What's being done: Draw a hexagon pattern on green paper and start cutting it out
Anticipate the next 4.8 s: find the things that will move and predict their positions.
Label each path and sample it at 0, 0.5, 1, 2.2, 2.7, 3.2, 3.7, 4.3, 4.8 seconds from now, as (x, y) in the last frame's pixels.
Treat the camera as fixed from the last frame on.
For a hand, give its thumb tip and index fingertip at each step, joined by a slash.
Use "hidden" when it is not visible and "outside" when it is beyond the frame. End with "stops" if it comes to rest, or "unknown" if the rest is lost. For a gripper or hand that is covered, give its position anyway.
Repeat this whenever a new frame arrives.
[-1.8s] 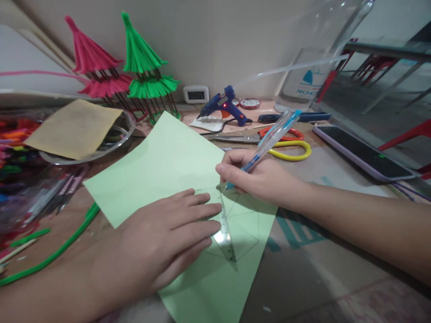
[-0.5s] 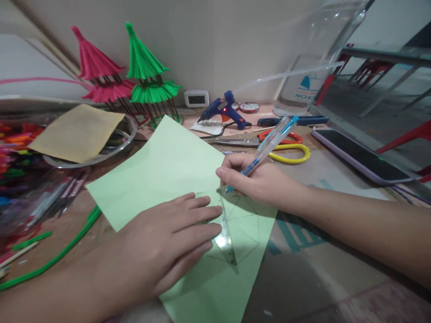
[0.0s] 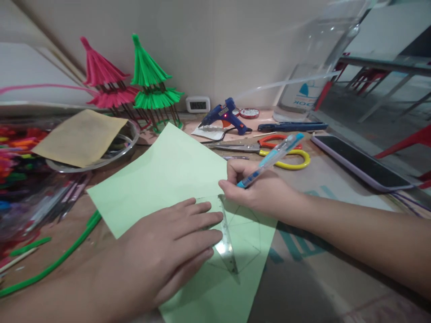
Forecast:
light green paper sheet: (186, 220) (186, 220) (186, 220) (186, 220) (186, 220) (186, 220) (186, 220) (186, 220) (202, 228)
clear plastic triangle ruler: (217, 226) (217, 226) (216, 226) (214, 229) (213, 228) (213, 228) (201, 228) stops
blue and clear pen: (264, 166) (261, 167) (261, 168) (271, 167) (271, 171) (267, 170) (260, 170) (256, 162) (261, 171)
left hand: (207, 244)/(223, 241) (206, 245)/(224, 241) (205, 245)/(223, 243) (191, 247)/(221, 238) (199, 242)/(223, 236) (201, 240)/(223, 238) (208, 237)/(208, 244) (158, 177)/(152, 161) (165, 165)/(161, 146)

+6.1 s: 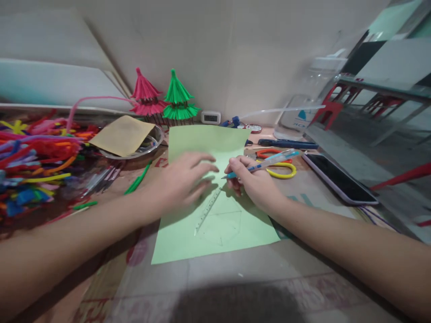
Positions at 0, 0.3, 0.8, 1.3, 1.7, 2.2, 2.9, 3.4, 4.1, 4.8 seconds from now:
clear plastic triangle ruler: (204, 199) (200, 204) (203, 217) (208, 219) stops
blue and clear pen: (260, 166) (256, 167) (258, 166) (247, 173) (257, 168) (247, 183) (259, 181) stops
left hand: (211, 180)/(217, 171) (200, 218)/(205, 204) (194, 213)/(206, 208) (195, 215)/(205, 218) (195, 215)/(206, 222) (194, 217)/(207, 224) (195, 216)/(202, 220) (199, 228)/(210, 226) stops
right hand: (226, 155)/(227, 173) (222, 159)/(222, 178) (222, 161)/(223, 178) (211, 178)/(219, 197) (219, 165)/(224, 181) (217, 204)/(234, 223) (218, 180)/(220, 183) (217, 181)/(219, 183) (216, 181)/(217, 185) (216, 182)/(217, 186)

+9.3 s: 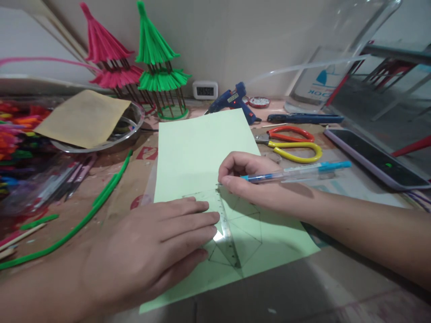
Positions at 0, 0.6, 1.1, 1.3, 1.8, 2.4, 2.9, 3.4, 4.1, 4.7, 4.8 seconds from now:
clear plastic triangle ruler: (214, 220) (214, 221) (214, 221) (213, 221) (213, 221) (213, 222) (213, 222) (198, 227) (186, 238) (190, 250) (190, 250)
blue and clear pen: (284, 174) (284, 175) (291, 174) (278, 170) (275, 170) (276, 172) (274, 172) (275, 161) (266, 144) (259, 136) (256, 138)
left hand: (205, 247)/(219, 234) (204, 246)/(218, 235) (203, 245)/(217, 235) (204, 247)/(217, 235) (203, 246)/(217, 233) (203, 244)/(217, 233) (203, 244)/(217, 233) (198, 241)/(200, 246) (194, 223)/(186, 221) (200, 254)/(203, 246) (199, 254)/(204, 245)
right hand: (221, 179)/(222, 183) (220, 179)/(222, 183) (220, 179)/(228, 185) (217, 182)/(234, 191) (216, 183)/(233, 191) (217, 185)/(231, 193) (217, 184)/(230, 193) (217, 174)/(231, 184) (241, 140)/(255, 134) (240, 133)/(244, 130) (241, 131)/(242, 128)

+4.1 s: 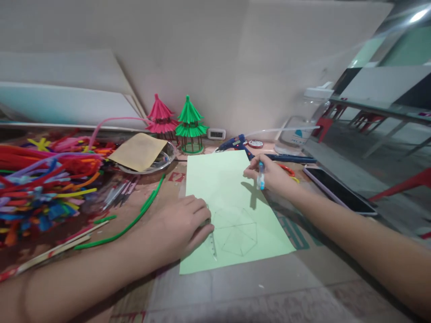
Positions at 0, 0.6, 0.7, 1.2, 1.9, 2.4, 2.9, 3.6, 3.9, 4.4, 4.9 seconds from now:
light green paper sheet: (226, 205) (226, 205) (226, 205) (226, 206) (228, 186) (228, 198) stops
clear plastic triangle ruler: (205, 237) (209, 243) (209, 243) (209, 243) (205, 209) (206, 216) (207, 218) (208, 215) stops
blue and clear pen: (261, 175) (257, 169) (255, 170) (254, 169) (260, 171) (308, 156) (252, 174) (249, 174) (249, 173) (250, 171) (254, 176)
left hand: (212, 225)/(205, 225) (216, 246)/(218, 241) (216, 246)/(219, 241) (217, 246)/(219, 241) (213, 235)/(215, 223) (217, 237)/(213, 211) (215, 230)/(215, 213) (208, 223)/(217, 211) (207, 225)/(216, 213) (208, 223)/(215, 214) (211, 227)/(207, 193)
right hand: (244, 171)/(254, 168) (244, 166)/(246, 164) (244, 164)/(245, 162) (244, 167)/(254, 163) (254, 168)/(261, 164) (260, 154)/(251, 172) (222, 185)/(234, 186) (223, 186)/(233, 186) (223, 187)/(233, 186) (222, 185)/(232, 185) (220, 180)/(226, 184)

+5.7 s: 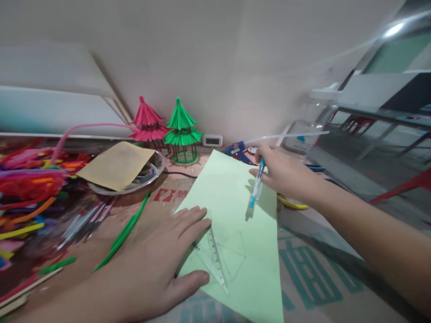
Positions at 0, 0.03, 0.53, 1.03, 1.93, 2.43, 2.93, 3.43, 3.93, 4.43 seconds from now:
light green paper sheet: (232, 224) (232, 224) (232, 224) (237, 228) (251, 239) (254, 247) stops
clear plastic triangle ruler: (209, 255) (209, 254) (211, 253) (209, 255) (212, 251) (231, 282) (231, 282) (233, 286) stops
blue and clear pen: (257, 187) (259, 185) (256, 181) (259, 192) (272, 238) (265, 221) (264, 218) (294, 226) (297, 227) (298, 230)
left hand: (199, 271)/(210, 225) (199, 271)/(210, 224) (202, 269)/(216, 236) (210, 275)/(215, 240) (203, 229)/(201, 209) (211, 273)/(221, 262) (224, 290)/(223, 286) (223, 295)/(226, 286) (217, 290)/(226, 291) (221, 293)/(229, 293)

